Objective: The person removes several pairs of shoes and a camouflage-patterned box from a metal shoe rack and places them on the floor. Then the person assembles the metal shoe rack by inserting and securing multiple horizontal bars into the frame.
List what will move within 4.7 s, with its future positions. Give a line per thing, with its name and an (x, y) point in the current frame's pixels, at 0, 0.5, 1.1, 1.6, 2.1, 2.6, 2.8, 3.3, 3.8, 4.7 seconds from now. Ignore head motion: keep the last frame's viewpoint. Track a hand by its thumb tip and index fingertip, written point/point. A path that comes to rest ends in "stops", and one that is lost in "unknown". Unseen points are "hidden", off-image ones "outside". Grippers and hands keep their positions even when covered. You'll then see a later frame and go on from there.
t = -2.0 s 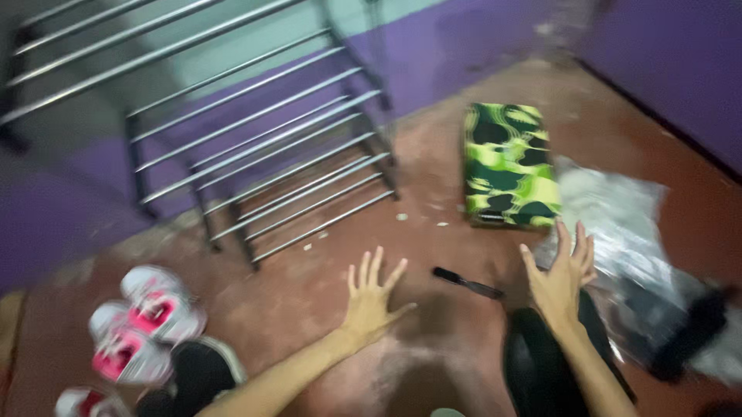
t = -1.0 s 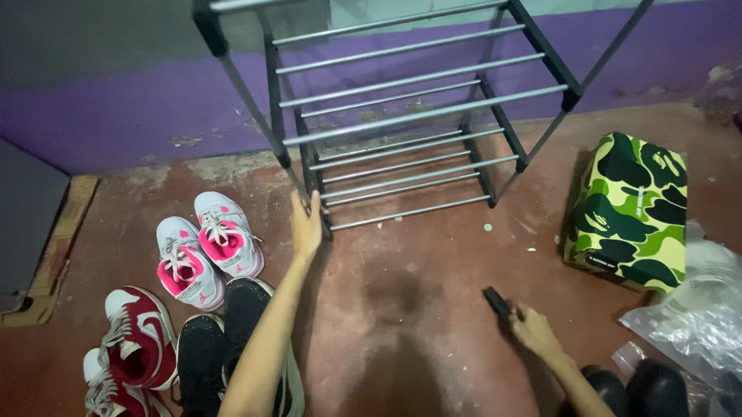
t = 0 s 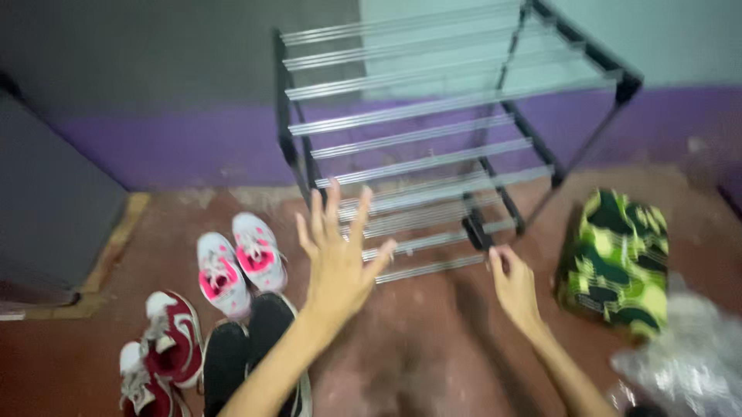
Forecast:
metal shoe rack: (435, 145) (428, 150) (439, 128) (423, 131) (412, 136) (410, 139) (414, 133) (418, 140) (448, 190) (450, 170)
small black brush: (481, 237) (566, 97) (460, 147) (453, 120) (433, 113) (321, 87) (296, 117) (273, 87) (279, 118) (306, 169)
left hand: (393, 248)/(366, 194) (288, 145)/(295, 129) (325, 177)/(318, 142) (307, 158)/(301, 136) (297, 151)/(278, 121) (301, 158)/(255, 130) (303, 168)/(282, 148) (319, 237)/(318, 214) (353, 319)/(352, 291) (330, 294)/(349, 288)
right hand: (492, 252)/(489, 255) (554, 132)/(566, 120) (460, 204)/(467, 168) (452, 166)/(458, 142) (445, 154)/(444, 129) (350, 108)/(353, 98) (323, 120)/(324, 123) (293, 98)/(307, 96) (303, 131)/(328, 128) (329, 175)/(351, 172)

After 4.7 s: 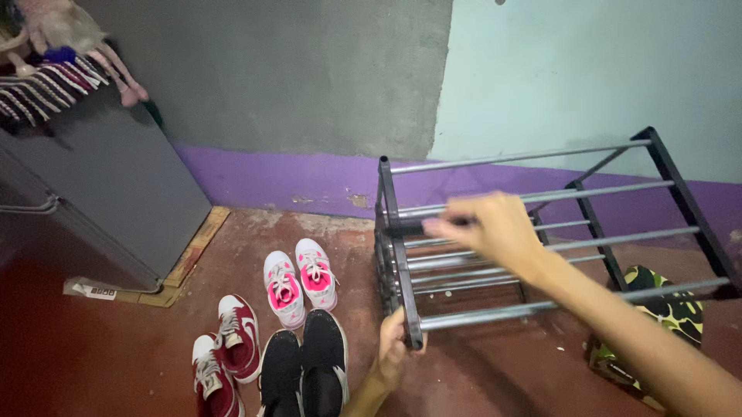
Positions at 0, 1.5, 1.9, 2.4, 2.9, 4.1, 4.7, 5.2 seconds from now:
metal shoe rack: (527, 237) (522, 258) (526, 260) (522, 261) (527, 264) (510, 262) (506, 253) (511, 248)
small black brush: (420, 226) (666, 261) (501, 229) (544, 226) (441, 185) (476, 175) (685, 150) (687, 142)
left hand: (410, 330)/(421, 326) (428, 337)/(419, 311) (430, 334)/(419, 315) (428, 338)/(420, 314) (425, 337)/(422, 312) (412, 337)/(402, 310) (407, 331)/(400, 306) (411, 333)/(407, 308)
right hand: (430, 230)/(444, 229) (687, 297)/(680, 272) (526, 290)/(521, 236) (575, 280)/(573, 227) (467, 224)/(455, 178) (498, 212)/(489, 174) (693, 170)/(706, 139) (689, 166)/(693, 142)

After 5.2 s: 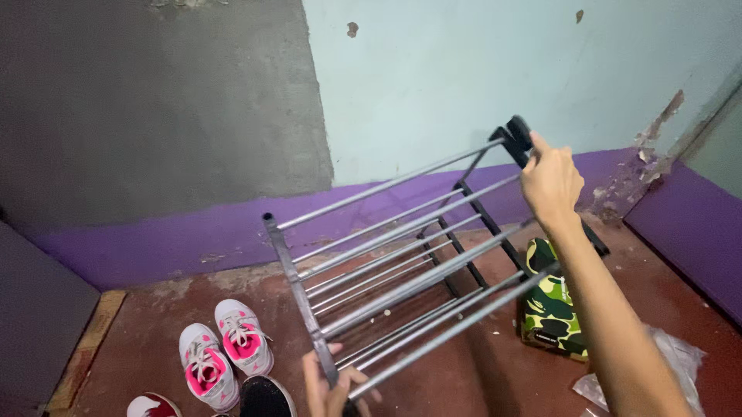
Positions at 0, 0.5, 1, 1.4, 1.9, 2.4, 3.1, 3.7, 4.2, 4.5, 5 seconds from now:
metal shoe rack: (417, 261) (431, 264) (424, 250) (396, 232) (384, 219) stops
small black brush: (524, 139) (360, 203) (411, 184) (443, 217) (379, 284) (452, 257) (446, 266) (446, 262) (369, 305) (413, 278) (368, 299)
left hand: (342, 376)/(333, 350) (351, 379)/(341, 348) (334, 339)/(334, 316) (296, 253)/(304, 243) (316, 301)/(317, 290) (314, 305)/(318, 301) (317, 304)/(319, 302) (315, 301)/(317, 303) (318, 300)/(321, 299) (319, 297)/(326, 289) (321, 299)/(319, 294)
right hand: (530, 158)/(528, 139) (385, 236)/(368, 201) (434, 208)/(417, 178) (459, 238)/(458, 224) (384, 300)/(381, 310) (451, 277)/(445, 287) (456, 281)/(454, 292) (456, 280)/(453, 291) (374, 323)/(375, 331) (419, 299)/(418, 301) (378, 324)/(377, 332)

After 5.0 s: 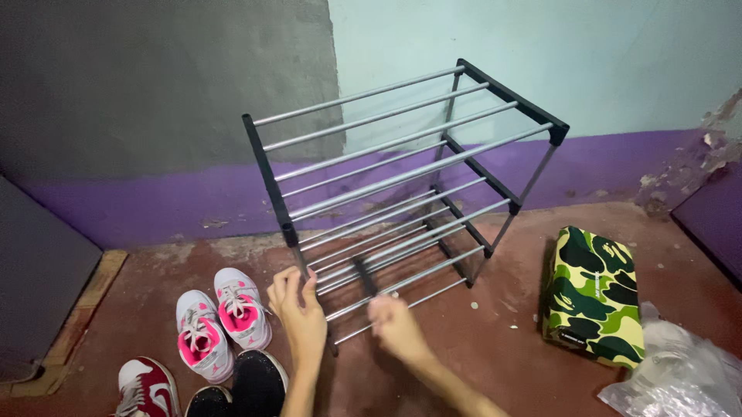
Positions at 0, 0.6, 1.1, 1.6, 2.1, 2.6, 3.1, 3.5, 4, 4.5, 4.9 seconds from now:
small black brush: (368, 283) (334, 296) (500, 226) (468, 198) (352, 232) (463, 160) (300, 220) (418, 181) (391, 188) (380, 194) (465, 158)
left hand: (313, 279)/(311, 273) (316, 276)/(312, 271) (307, 279)/(306, 272) (306, 278)/(308, 269) (301, 276)/(300, 268) (300, 277)/(293, 263) (300, 278)/(291, 259) (298, 278)/(294, 259) stops
right hand: (376, 311)/(374, 319) (348, 310)/(352, 327) (501, 240)/(496, 252) (477, 207)/(479, 222) (367, 243)/(375, 247) (467, 169)/(474, 180) (310, 220)/(324, 229) (430, 182)/(442, 194) (408, 200)/(413, 201) (389, 195)/(403, 203) (474, 158)/(480, 179)

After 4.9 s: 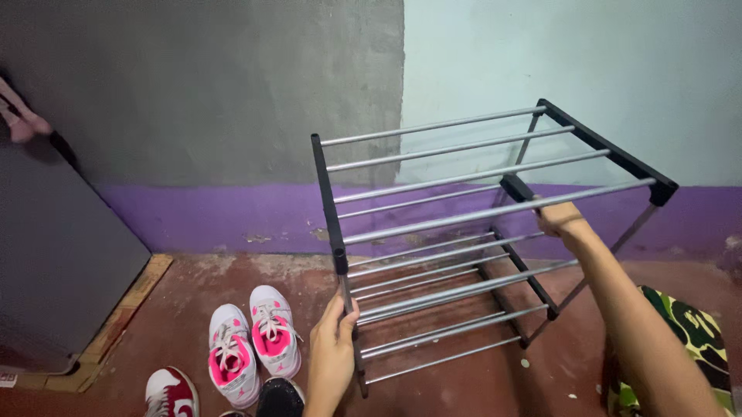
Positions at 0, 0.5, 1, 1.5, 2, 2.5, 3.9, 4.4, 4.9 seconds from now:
metal shoe rack: (470, 237) (472, 223) (465, 230) (473, 271) (477, 277) (468, 279) (482, 271) (486, 263) (470, 258)
small black brush: (523, 195) (360, 227) (450, 198) (403, 228) (459, 226) (381, 243) (491, 220) (362, 241) (354, 332)
left hand: (351, 310)/(350, 292) (353, 306)/(356, 295) (338, 313)/(336, 296) (332, 353)/(332, 353) (324, 361)/(325, 343) (331, 350)/(324, 327) (328, 352)/(331, 345) (328, 344)/(315, 331) (321, 343)/(314, 332)
right hand: (533, 195)/(537, 218) (374, 233)/(377, 233) (459, 197)/(469, 209) (420, 244)/(419, 244) (474, 236)/(480, 244) (397, 259)/(400, 261) (517, 241)/(517, 237) (377, 245)/(385, 250) (357, 335)/(366, 318)

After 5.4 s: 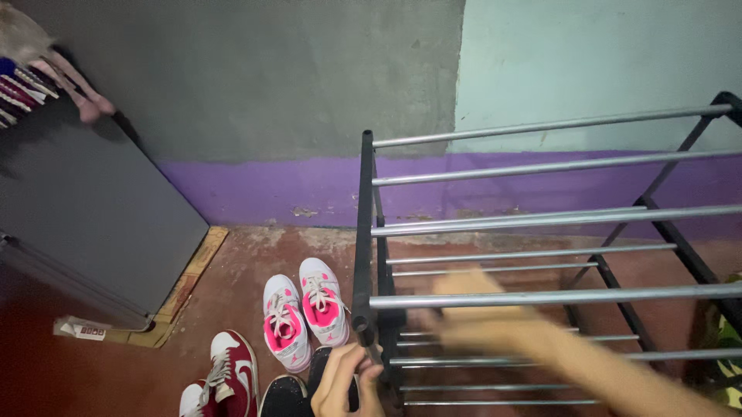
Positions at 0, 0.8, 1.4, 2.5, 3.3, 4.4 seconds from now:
metal shoe rack: (551, 266) (541, 266) (603, 286) (592, 399) (564, 365) (578, 367)
small black brush: (403, 317) (447, 208) (467, 284) outside outside (444, 355)
left hand: (372, 360)/(363, 348) (373, 357)/(369, 341) (322, 312)/(332, 269) (381, 407)/(382, 390) outside/(403, 401) outside/(423, 395)
right hand: (421, 323)/(429, 321) (445, 209)/(462, 209) (477, 293)/(491, 284) outside outside (454, 363)/(458, 356)

